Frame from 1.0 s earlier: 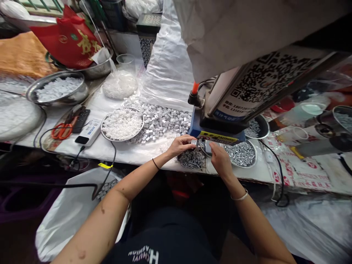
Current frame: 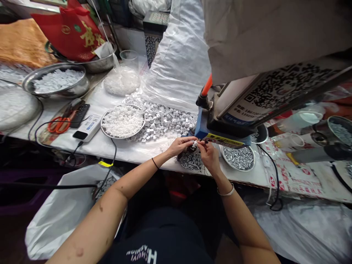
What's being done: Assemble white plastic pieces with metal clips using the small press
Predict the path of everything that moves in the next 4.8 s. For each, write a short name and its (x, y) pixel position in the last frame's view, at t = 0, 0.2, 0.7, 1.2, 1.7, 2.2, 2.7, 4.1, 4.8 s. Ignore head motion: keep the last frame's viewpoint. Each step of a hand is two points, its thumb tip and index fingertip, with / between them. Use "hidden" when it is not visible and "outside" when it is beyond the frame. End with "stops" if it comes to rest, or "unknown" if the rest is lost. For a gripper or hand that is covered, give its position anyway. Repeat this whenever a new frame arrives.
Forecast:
left hand: (194, 143)/(197, 140) (194, 142)/(197, 142) (197, 148)/(198, 143) (198, 149)/(198, 143) (198, 140)/(196, 138) (194, 141)/(193, 140) (196, 147)/(195, 143) (194, 162)/(193, 164) (180, 131)/(180, 133)
right hand: (198, 144)/(196, 144) (198, 144)/(195, 144) (198, 147)/(193, 145) (212, 162)/(207, 151) (197, 143)/(195, 142) (199, 142)/(200, 141) (208, 151)/(205, 148) (197, 164)/(192, 159) (196, 163)/(195, 159)

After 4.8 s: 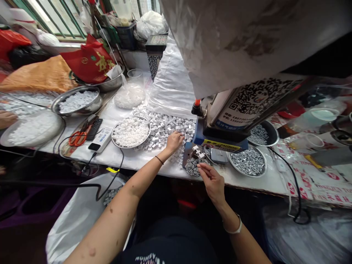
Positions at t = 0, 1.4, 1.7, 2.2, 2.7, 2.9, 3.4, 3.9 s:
left hand: (183, 138)/(184, 140) (194, 164)/(195, 164) (194, 162)/(196, 165) (195, 147)/(198, 147) (200, 154)/(201, 149) (200, 154)/(201, 150) (200, 156)/(203, 151) (205, 151)/(198, 154)
right hand: (200, 170)/(199, 165) (198, 171)/(194, 167) (198, 170)/(195, 166) (201, 150)/(199, 150) (207, 155)/(201, 149) (220, 164)/(214, 153) (202, 160)/(202, 157) (235, 159)/(235, 158)

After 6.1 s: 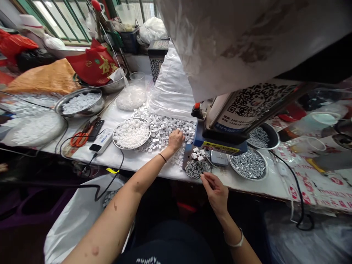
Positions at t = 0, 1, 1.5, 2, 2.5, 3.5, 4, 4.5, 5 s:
left hand: (183, 136)/(183, 137) (193, 165)/(193, 168) (194, 165)/(195, 169) (201, 159)/(201, 151) (200, 156)/(201, 150) (196, 150)/(198, 149) (200, 147)/(200, 149) unknown
right hand: (202, 179)/(202, 175) (195, 176)/(190, 170) (198, 173)/(194, 170) (201, 153)/(199, 153) (203, 156)/(195, 153) (198, 157)/(196, 153) (203, 148)/(205, 148) (203, 152)/(202, 154) (216, 161)/(214, 158)

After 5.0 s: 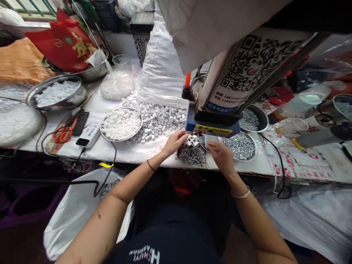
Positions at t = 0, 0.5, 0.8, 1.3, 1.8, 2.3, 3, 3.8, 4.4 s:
left hand: (189, 137)/(189, 138) (187, 148)/(186, 150) (187, 150)/(188, 149) (185, 151)/(185, 147) (188, 153)/(188, 148) (188, 154)/(190, 156) (194, 155)/(192, 153) (190, 156)/(190, 156) (192, 156)/(193, 159)
right hand: (211, 145)/(208, 143) (234, 147)/(233, 148) (230, 150)/(228, 148) (205, 160)/(204, 158) (190, 157)/(188, 158) (191, 156)/(190, 157) (201, 169)/(199, 167) (196, 161)/(194, 158) (193, 161)/(190, 157)

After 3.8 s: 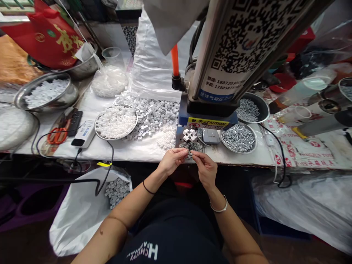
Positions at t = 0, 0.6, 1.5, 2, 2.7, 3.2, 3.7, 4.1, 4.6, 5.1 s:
left hand: (188, 152)/(188, 151) (189, 151)/(191, 154) (164, 127)/(164, 127) (186, 148)/(186, 147) (187, 142)/(185, 135) (192, 137)/(191, 129) (192, 138)/(191, 129) (193, 138)/(191, 128) (192, 136)/(192, 131) (194, 137)/(193, 131)
right hand: (194, 156)/(191, 153) (190, 156)/(188, 152) (195, 158)/(196, 155) (189, 150)/(185, 148) (196, 139)/(193, 136) (193, 133)/(190, 134) (192, 133)/(189, 134) (192, 134)/(189, 136) (196, 136)/(189, 132) (206, 148)/(205, 140)

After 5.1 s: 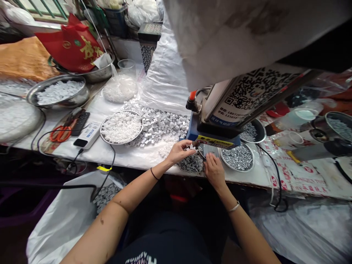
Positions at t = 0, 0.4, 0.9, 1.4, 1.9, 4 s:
tall translucent drink cup: (291, 120) (291, 120) (291, 120) (291, 120) (291, 120) (302, 175)
mint green cup lid: (305, 114) (305, 114) (305, 114) (305, 114) (305, 114) (323, 159)
left hand: (196, 151)/(195, 145) (197, 156)/(195, 151) (125, 177)/(128, 172) (162, 138)/(162, 139) (193, 149)/(195, 149) (277, 196)/(285, 185)
right hand: (205, 162)/(204, 154) (209, 164)/(207, 160) (205, 174)/(203, 169) (217, 182)/(214, 175) (232, 158)/(232, 157) (303, 175)/(309, 160)

